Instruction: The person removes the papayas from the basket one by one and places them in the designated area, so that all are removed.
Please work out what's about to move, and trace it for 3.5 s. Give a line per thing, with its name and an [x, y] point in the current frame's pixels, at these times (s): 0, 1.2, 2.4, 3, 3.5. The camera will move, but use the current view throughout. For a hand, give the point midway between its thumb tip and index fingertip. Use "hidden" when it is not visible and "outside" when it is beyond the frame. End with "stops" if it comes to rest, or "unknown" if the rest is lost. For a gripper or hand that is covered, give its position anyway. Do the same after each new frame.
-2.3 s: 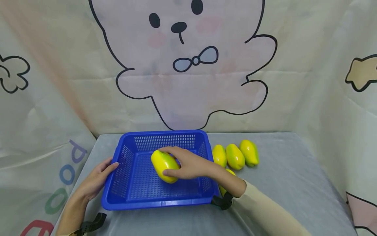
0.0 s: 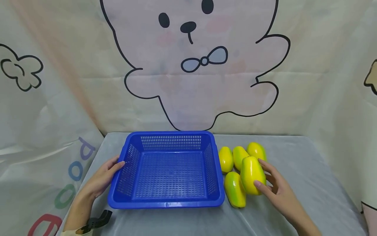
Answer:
yellow-green papaya: [253, 175] [261, 188] [256, 190] stops
right hand: [259, 170] [265, 182] [259, 183] stops

